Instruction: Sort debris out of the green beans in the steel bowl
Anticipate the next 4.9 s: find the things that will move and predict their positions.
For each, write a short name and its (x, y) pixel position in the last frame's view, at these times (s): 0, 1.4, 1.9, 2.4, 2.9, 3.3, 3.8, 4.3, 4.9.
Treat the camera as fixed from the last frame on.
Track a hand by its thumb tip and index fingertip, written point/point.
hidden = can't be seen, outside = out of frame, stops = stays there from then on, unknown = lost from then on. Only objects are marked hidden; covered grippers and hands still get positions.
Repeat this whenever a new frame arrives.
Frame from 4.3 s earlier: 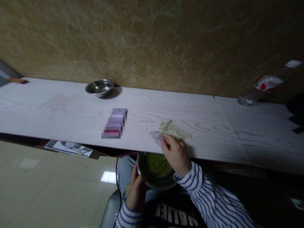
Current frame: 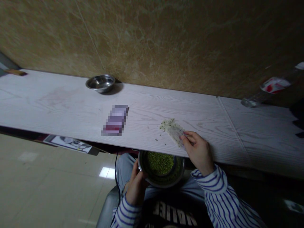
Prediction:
steel bowl of green mung beans: (161, 167) (159, 166) (155, 166) (156, 166) (155, 165) (153, 169) (163, 175) (175, 182) (183, 179)
clear plastic protractor: (176, 134) (172, 134) (166, 136) (162, 138) (154, 147) (175, 139) (199, 146) (211, 147) (214, 149)
left hand: (147, 170)/(142, 156) (145, 170)/(140, 155) (141, 170)/(137, 155) (142, 172)/(138, 155) (141, 172)/(137, 155) (142, 176)/(137, 160) unknown
right hand: (182, 136)/(182, 134) (178, 135)/(176, 132) (173, 136)/(171, 133) (168, 138)/(166, 136) (161, 147)/(158, 144) (181, 140)/(181, 137) (206, 150)/(205, 145) (222, 152)/(218, 147) (224, 153)/(218, 146)

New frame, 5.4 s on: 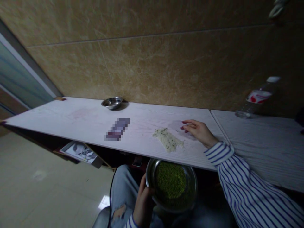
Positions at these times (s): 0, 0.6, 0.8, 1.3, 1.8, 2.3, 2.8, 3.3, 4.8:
steel bowl of green mung beans: (171, 184) (172, 180) (173, 181) (176, 184) (174, 182) (172, 181) (165, 177) (161, 176) (160, 175)
clear plastic protractor: (179, 127) (178, 122) (187, 125) (197, 140) (186, 142) (181, 143) (179, 142) (175, 143) (169, 139)
left hand: (152, 185)/(152, 171) (156, 182)/(153, 166) (157, 182)/(152, 168) (159, 185)/(156, 171) (158, 184)/(154, 170) (157, 183)/(153, 169) (151, 180)/(146, 167) (147, 179)/(143, 167) (146, 178)/(141, 167)
right hand: (182, 126)/(182, 123) (182, 121)/(181, 119) (190, 126)/(191, 124) (200, 140)/(202, 138) (188, 142)/(190, 140) (183, 143)/(185, 140) (180, 142)/(182, 139) (177, 142)/(179, 140) (171, 141)/(171, 139)

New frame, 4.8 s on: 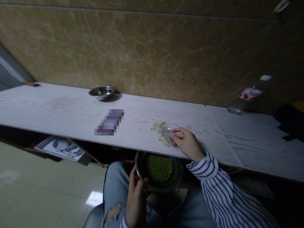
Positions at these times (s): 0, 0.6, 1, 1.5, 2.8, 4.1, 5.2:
clear plastic protractor: (169, 134) (165, 135) (165, 137) (168, 145) (172, 141) (170, 144) (166, 145)
right hand: (171, 135)/(170, 133) (169, 136)/(168, 134) (168, 137)/(166, 134) (173, 146)/(171, 142) (177, 141)/(175, 138) (176, 144)/(174, 140) (173, 146)/(170, 142)

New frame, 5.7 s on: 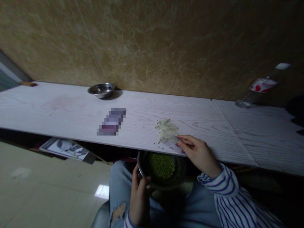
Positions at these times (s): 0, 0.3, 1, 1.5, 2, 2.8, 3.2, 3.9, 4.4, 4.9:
steel bowl of green mung beans: (162, 169) (161, 168) (158, 168) (163, 172) (169, 178) (175, 181) (175, 182) (176, 181) (178, 182) (178, 181)
clear plastic protractor: (171, 142) (169, 143) (162, 143) (164, 146) (196, 136) (183, 139) (191, 127) (188, 135) (190, 139) (195, 142)
left hand: (148, 173)/(139, 160) (147, 174)/(138, 160) (144, 174)/(136, 161) (149, 177)/(142, 161) (154, 182)/(149, 169) (160, 179)/(153, 169) (159, 179)/(153, 169) (161, 183)/(153, 169) (163, 185)/(155, 169) (164, 184)/(156, 170)
right hand: (178, 142)/(174, 138) (176, 143)/(172, 138) (168, 142)/(164, 138) (172, 144)/(167, 140) (204, 136)/(201, 133) (190, 136)/(185, 135) (196, 127)/(194, 124) (193, 134)/(189, 131) (194, 137)/(190, 134) (200, 141)/(195, 137)

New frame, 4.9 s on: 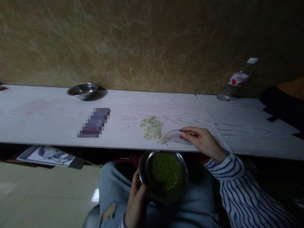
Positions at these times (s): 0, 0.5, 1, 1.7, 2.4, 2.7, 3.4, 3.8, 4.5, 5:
clear plastic protractor: (177, 136) (178, 137) (178, 139) (171, 136) (173, 136) (179, 138) (176, 144) (174, 142) (173, 141) (169, 138)
right hand: (181, 134)/(177, 131) (182, 136)/(180, 132) (183, 137)/(181, 134) (177, 134)/(172, 130) (179, 134)/(175, 130) (184, 136)/(181, 133) (182, 142)/(179, 138) (181, 140)/(178, 137) (179, 140)/(176, 137) (175, 138)/(171, 134)

